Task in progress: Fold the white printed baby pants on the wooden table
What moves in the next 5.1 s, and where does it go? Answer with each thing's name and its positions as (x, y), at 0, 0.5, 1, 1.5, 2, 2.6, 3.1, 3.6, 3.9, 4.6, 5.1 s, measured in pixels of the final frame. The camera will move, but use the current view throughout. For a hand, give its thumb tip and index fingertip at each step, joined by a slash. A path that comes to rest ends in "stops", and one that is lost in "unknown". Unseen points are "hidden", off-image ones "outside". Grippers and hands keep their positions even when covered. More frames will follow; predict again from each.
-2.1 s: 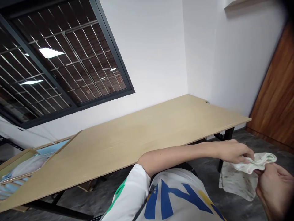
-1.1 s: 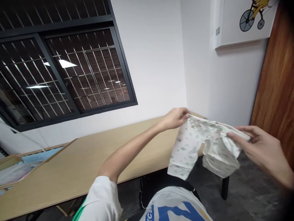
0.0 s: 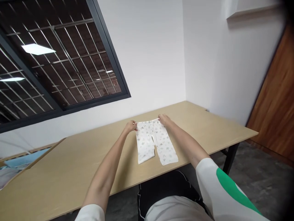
white printed baby pants: (153, 136) (154, 138) (153, 137) (153, 136) (154, 137) (153, 137) (152, 139) (152, 142) (148, 146) (144, 148) (143, 148)
left hand: (139, 125)/(137, 124) (142, 127)/(139, 127) (137, 134)/(136, 140) (140, 153)/(135, 156) (141, 145)/(138, 147) (142, 154)/(138, 155) (170, 150)/(171, 151) (175, 154)/(176, 155) (154, 154)/(158, 160) (135, 166)/(133, 167) (153, 171)/(149, 168)
right hand: (159, 119)/(158, 119) (159, 124)/(158, 124) (161, 125)/(160, 122) (162, 126)/(160, 125) (162, 126)/(160, 125) (160, 127)/(159, 126) (159, 124)/(160, 123) (159, 125)/(159, 125) (151, 122)/(152, 120) (137, 130)/(137, 128) (134, 173)/(126, 171)

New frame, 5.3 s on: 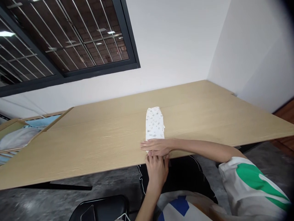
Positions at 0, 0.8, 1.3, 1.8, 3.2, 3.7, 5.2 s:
white printed baby pants: (155, 129) (155, 132) (155, 130) (159, 136) (159, 130) (159, 130) (161, 136)
left hand: (165, 156)/(160, 153) (165, 158)/(161, 149) (161, 161)/(160, 149) (158, 166)/(166, 159) (167, 153)/(161, 145) (169, 154)/(163, 146) (157, 148)/(158, 148)
right hand: (149, 156)/(139, 152) (149, 116)/(147, 112) (154, 135)/(153, 133) (172, 162)/(166, 162) (151, 144)/(144, 136) (154, 145)/(147, 138) (176, 149)/(167, 145)

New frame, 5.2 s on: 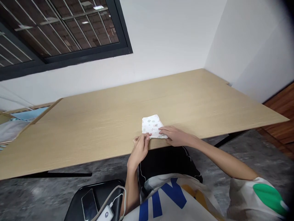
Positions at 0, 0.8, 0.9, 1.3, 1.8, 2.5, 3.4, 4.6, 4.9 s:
white printed baby pants: (153, 126) (154, 126) (154, 125) (153, 124) (154, 126) (152, 121) (147, 118) (147, 120) (148, 120)
left hand: (148, 138)/(150, 138) (145, 130)/(141, 124) (145, 131)/(141, 125) (153, 129)/(151, 121) (154, 132)/(150, 123) (144, 127)/(145, 124) (157, 131)/(151, 127) (152, 130)/(146, 125) (154, 130)/(147, 125)
right hand: (167, 139)/(159, 135) (161, 122)/(161, 120) (161, 121)/(162, 116) (154, 129)/(149, 120) (158, 130)/(154, 120) (158, 121)/(154, 115) (141, 126)/(135, 122) (149, 116)/(147, 109) (149, 117)/(148, 112)

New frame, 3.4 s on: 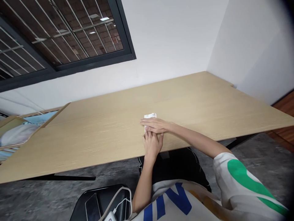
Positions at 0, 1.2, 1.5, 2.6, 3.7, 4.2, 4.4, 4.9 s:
white printed baby pants: (151, 121) (151, 123) (152, 123) (255, 177) (184, 134) (160, 124) (158, 122) (156, 119)
left hand: (162, 134)/(155, 130) (157, 133)/(150, 128) (158, 133)/(151, 128) (263, 195)/(264, 174) (157, 116)/(156, 111) (138, 108)/(141, 104) (142, 110)/(143, 105) (145, 111)/(142, 105)
right hand: (146, 129)/(139, 125) (153, 119)/(151, 112) (153, 120)/(152, 115) (257, 147)/(265, 144) (220, 122)/(225, 115) (169, 98)/(165, 101) (164, 101)/(162, 103) (163, 104)/(161, 103)

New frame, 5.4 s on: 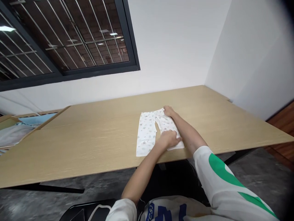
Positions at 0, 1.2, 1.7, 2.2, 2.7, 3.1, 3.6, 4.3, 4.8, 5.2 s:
white printed baby pants: (156, 128) (147, 134) (146, 134) (147, 133) (147, 132) (147, 131) (147, 134) (148, 137) (149, 140) (148, 147)
left hand: (180, 137)/(174, 138) (136, 153)/(138, 157) (149, 158)/(147, 150) (153, 163)/(150, 161) (153, 163)/(150, 161) (153, 162)/(150, 156) (153, 161)/(150, 154) (152, 168)/(154, 159) (147, 172)/(155, 167) (134, 177)/(134, 175)
right hand: (163, 112)/(163, 110) (143, 113)/(143, 109) (132, 121)/(132, 117) (136, 163)/(127, 156) (136, 162)/(128, 156) (138, 156)/(131, 150) (142, 125)/(138, 121) (146, 129)/(144, 127) (161, 168)/(160, 168) (157, 165)/(155, 166)

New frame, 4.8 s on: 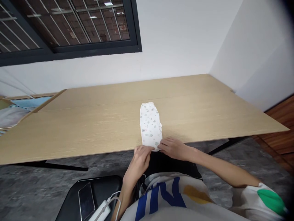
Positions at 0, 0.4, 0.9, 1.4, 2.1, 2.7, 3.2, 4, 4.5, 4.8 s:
white printed baby pants: (151, 125) (151, 130) (151, 124) (151, 123) (151, 125) (152, 129) (155, 129) (155, 124) stops
left hand: (148, 152)/(156, 149) (138, 156)/(138, 154) (156, 145)/(153, 135) (159, 145)/(153, 140) (160, 146)/(155, 134) (155, 147)/(150, 139) (150, 139)/(148, 138) (149, 128)/(151, 119) (149, 128)/(151, 121) (156, 132)/(153, 124)
right hand: (161, 150)/(160, 150) (160, 146)/(157, 147) (153, 110)/(152, 111) (142, 143)/(134, 135) (146, 120)/(142, 113) (162, 151)/(154, 135) (163, 132)/(159, 131) (154, 125)/(149, 117) (159, 128)/(157, 118) (159, 133)/(157, 118)

